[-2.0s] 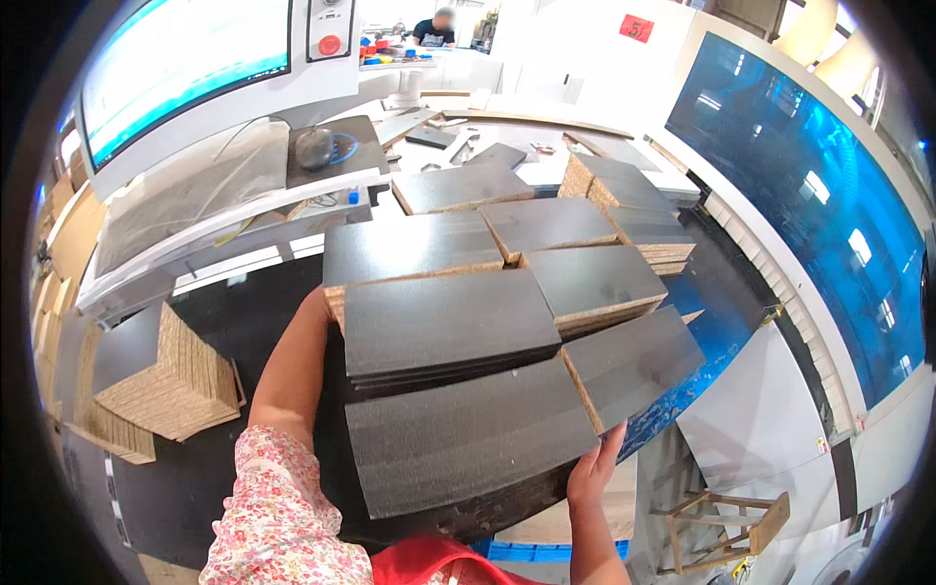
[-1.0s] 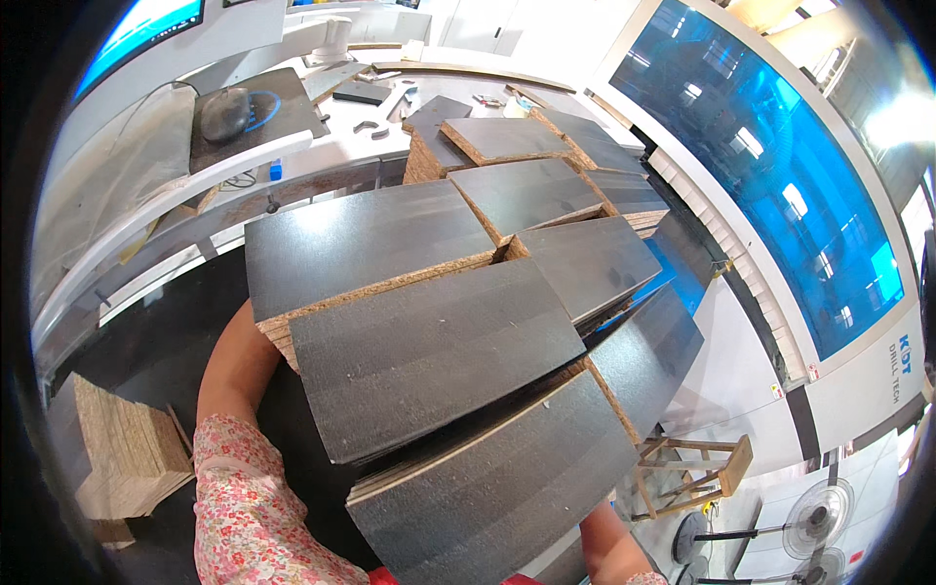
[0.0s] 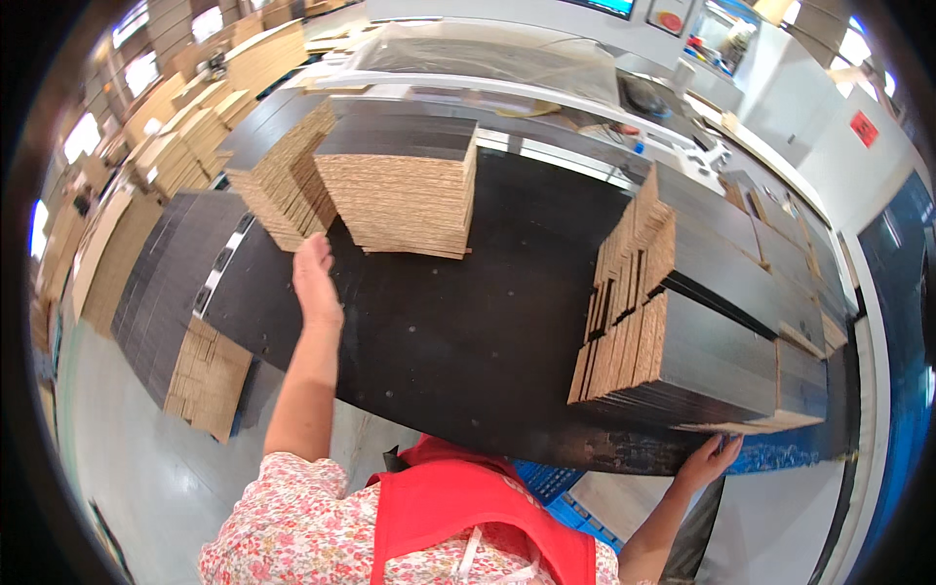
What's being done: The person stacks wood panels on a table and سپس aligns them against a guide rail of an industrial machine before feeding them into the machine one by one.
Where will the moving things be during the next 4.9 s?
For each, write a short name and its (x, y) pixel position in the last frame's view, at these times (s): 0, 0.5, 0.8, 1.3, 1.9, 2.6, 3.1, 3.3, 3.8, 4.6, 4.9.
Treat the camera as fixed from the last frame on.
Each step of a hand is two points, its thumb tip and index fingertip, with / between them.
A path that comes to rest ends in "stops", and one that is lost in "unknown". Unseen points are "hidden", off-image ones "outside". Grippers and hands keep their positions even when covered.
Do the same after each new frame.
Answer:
stack of dark wood panels with black edges: (684, 366) (684, 366) (684, 366) (684, 366) (684, 366) (666, 359) (653, 349) (646, 337) (664, 349) (651, 349) (651, 349)
uneven stack of dark chipboard panels: (793, 392) (793, 392) (793, 392) (793, 392) (793, 392) (757, 386) (760, 420) (761, 415) (746, 382) (732, 407) (726, 396)
neat stack of dark chipboard panels: (402, 187) (403, 183) (427, 183) (425, 185) (436, 192) stops
left hand: (311, 239)/(329, 232) (328, 187)/(356, 181) (378, 232)/(379, 207) (393, 259)/(392, 225) (404, 345)/(397, 292) (550, 403)/(543, 346) (551, 404)/(547, 356) (547, 396)/(543, 352) (526, 449)/(536, 430) (616, 461)/(629, 419) (667, 472)/(661, 452)
right hand: (720, 437)/(740, 433) (717, 436)/(737, 434) (717, 438)/(735, 436) (714, 432)/(731, 432) (710, 431)/(732, 432) (765, 415)/(741, 398) (735, 467)/(730, 445) (742, 454)/(742, 434) (753, 418)/(751, 404) (728, 468)/(729, 453) (742, 424)/(736, 411)

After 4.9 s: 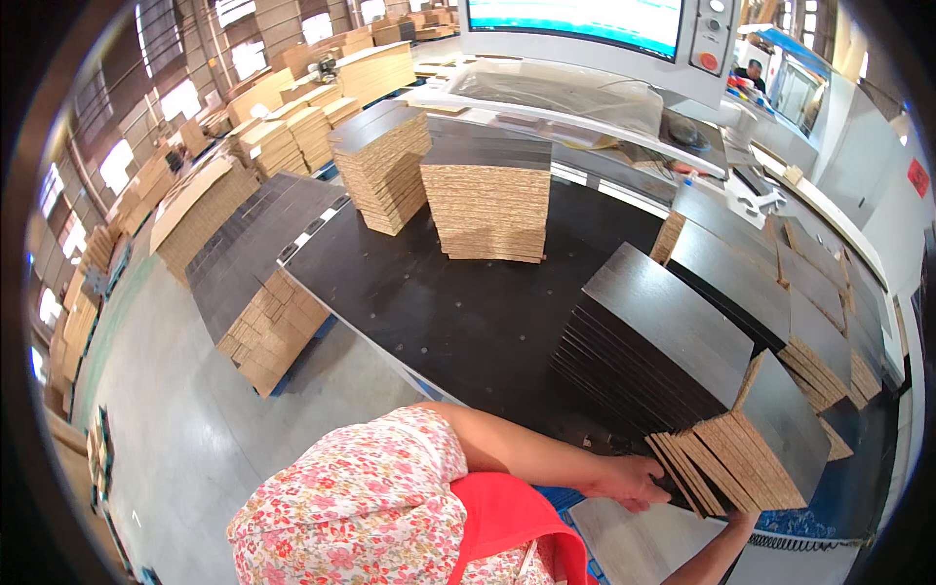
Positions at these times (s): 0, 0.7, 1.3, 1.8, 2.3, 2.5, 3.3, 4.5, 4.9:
stack of dark wood panels with black edges: (651, 344) (651, 344) (651, 344) (651, 344) (655, 334) (647, 333) (765, 422) (770, 411) (729, 372)
uneven stack of dark chipboard panels: (749, 442) (757, 446) (813, 474) (825, 463) stops
left hand: (666, 497)/(667, 481) (714, 473)/(716, 483) (784, 509)/(773, 508) (735, 536)/(728, 532) (534, 366)/(543, 309) (554, 381)/(570, 343) (664, 447)/(673, 385) (675, 439)/(687, 394) (422, 247)/(425, 243)
right hand: (761, 476)/(759, 465) (743, 486)/(742, 475) (798, 518)/(792, 504) (777, 537)/(775, 525) (580, 445)/(589, 417) (595, 429)/(601, 411) (707, 470)/(726, 471) (775, 516)/(780, 504) (618, 330)/(609, 321)

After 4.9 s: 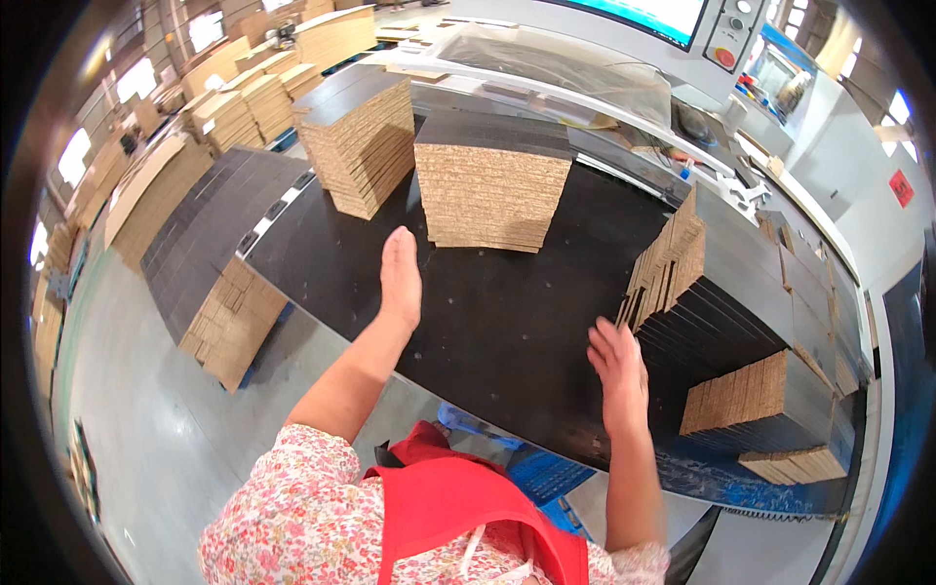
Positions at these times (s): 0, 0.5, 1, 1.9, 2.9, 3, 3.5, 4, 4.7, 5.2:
neat stack of dark chipboard panels: (490, 183) (517, 191) (574, 339) (670, 382) stops
double stack of dark chipboard panels: (358, 139) (358, 139) (358, 139) (358, 139) (375, 139) (383, 137) (370, 146) (369, 147) (343, 141) (343, 141)
left hand: (413, 234)/(414, 226) (434, 195)/(451, 198) (465, 309)/(492, 305) (573, 360)/(581, 351) (353, 144)/(370, 152) (351, 147)/(370, 154) (330, 167)/(355, 168) (304, 186)/(322, 187) (423, 556)/(435, 553) outside
right hand: (634, 336)/(617, 320) (581, 237)/(567, 245) (612, 421)/(606, 400) (655, 442)/(660, 431) (405, 173)/(415, 180) (402, 176)/(416, 181) (390, 199)/(412, 200) (401, 223)/(415, 225) (435, 582)/(434, 568) outside

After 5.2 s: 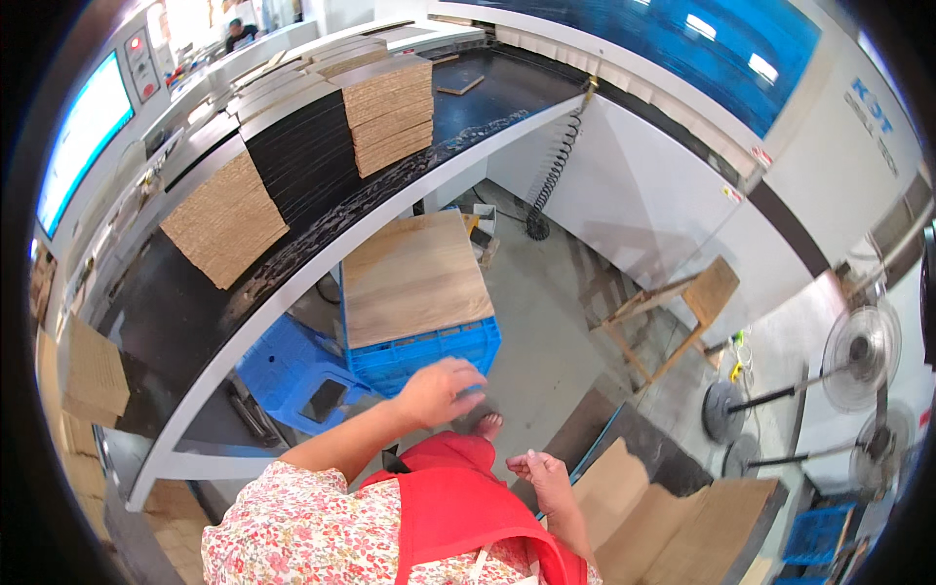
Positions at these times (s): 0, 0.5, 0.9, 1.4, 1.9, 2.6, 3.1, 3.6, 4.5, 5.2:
dark panel with two drilled holes: (445, 57) (445, 57) (445, 57) (445, 57) (423, 64) (402, 105) (433, 111) (426, 118) (424, 122) (442, 103)
dark panel with two drilled holes: (459, 80) (459, 80) (459, 80) (459, 80) (459, 80) (459, 80) (461, 80) (463, 80) (456, 88) (463, 107)
left hand: (478, 398)/(480, 383) (486, 153)/(478, 147) (452, 138)/(432, 132) (452, 148)/(437, 138) (452, 142)/(443, 141) (442, 137)/(436, 142) (454, 127)/(440, 123) (451, 139)/(437, 130) (448, 143)/(430, 135) (454, 128)/(432, 130)
right hand: (531, 452)/(514, 460) (604, 324)/(597, 327) (621, 230)/(614, 235) (529, 91)/(523, 90) (438, 72)/(430, 67) (410, 94)/(407, 95) (446, 117)/(438, 115) (483, 94)/(480, 92) (468, 97)/(465, 96) (477, 109)/(473, 110)

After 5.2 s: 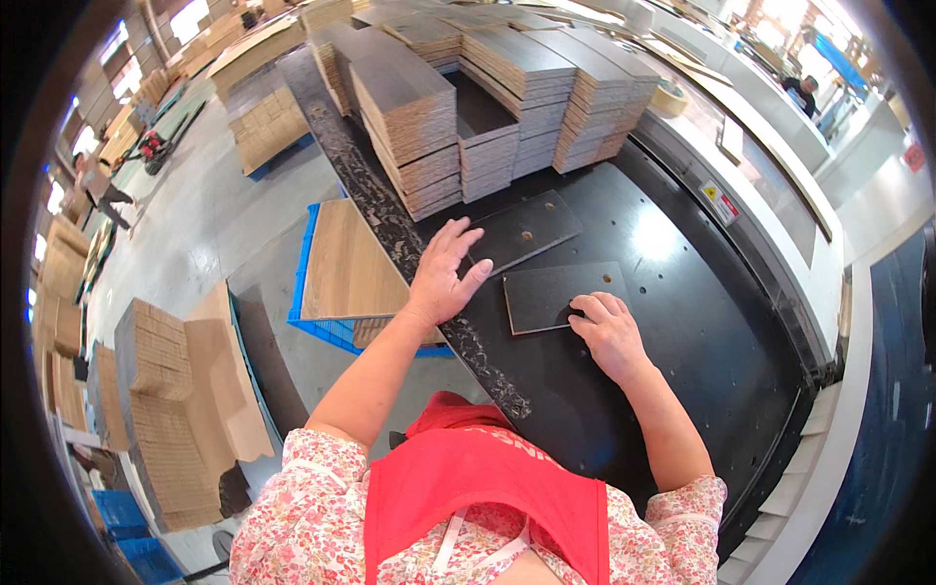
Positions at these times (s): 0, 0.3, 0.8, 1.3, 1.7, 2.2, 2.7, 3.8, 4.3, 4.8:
dark panel with two drilled holes: (565, 295) (528, 282) (503, 286) stops
plain dark wood panel: (480, 105) (480, 105) (442, 94) (487, 76) (524, 145) (578, 184) (562, 202) (539, 252) (514, 253) (509, 252)
left hand: (489, 270)/(479, 232) (513, 310)/(519, 269) (524, 304)/(524, 268) (517, 305)/(519, 267) (516, 307)/(519, 267) (525, 303)/(528, 266) (527, 296)/(529, 261) (525, 299)/(526, 250) (511, 299)/(503, 248) (510, 300)/(500, 252)
right hand: (585, 332)/(578, 324) (564, 284)/(564, 267) (404, 110)/(431, 79) (556, 98)/(499, 97) (592, 178)/(530, 163) (637, 229)/(587, 206) (575, 274)/(576, 258) (555, 314)/(605, 241) (556, 307)/(605, 238) (557, 301)/(586, 251)

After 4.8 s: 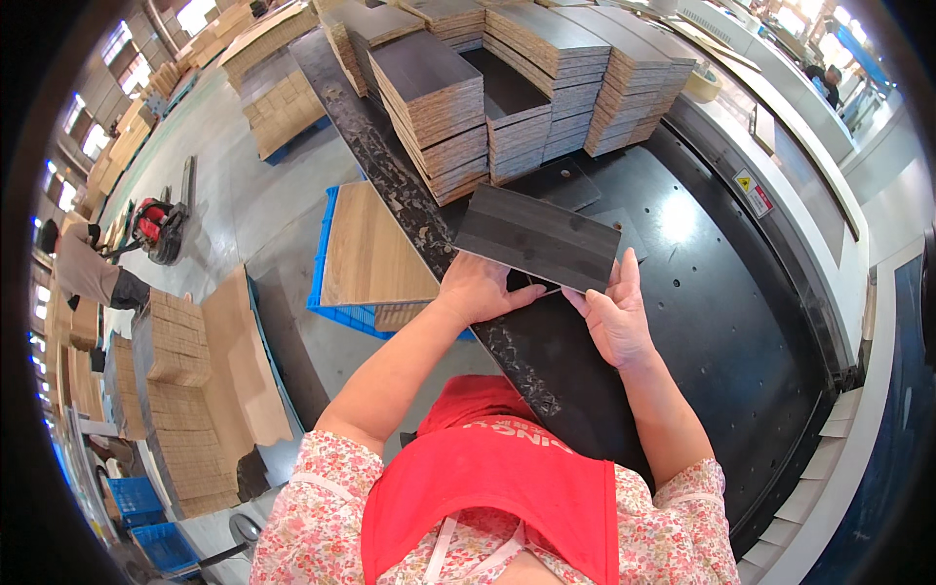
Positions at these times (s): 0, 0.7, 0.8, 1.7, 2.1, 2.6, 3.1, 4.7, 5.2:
plain dark wood panel: (538, 238) (563, 234) (614, 232) (707, 325) (707, 326) (701, 328) (755, 338) hidden hidden
left hand: (540, 290)/(529, 239) (539, 293)/(536, 242) (545, 292)/(540, 241) (521, 284)/(524, 235) (518, 283)/(526, 236) (514, 294)/(519, 237) (505, 281)/(516, 233) (541, 286)/(524, 232) (544, 282)/(525, 227)
right hand: (589, 292)/(619, 239) (635, 269)/(635, 242) (688, 267)/(688, 247) (652, 350)/(668, 329) (692, 365)/(697, 354) (681, 356)/(687, 350) (735, 349)/(736, 351) unknown

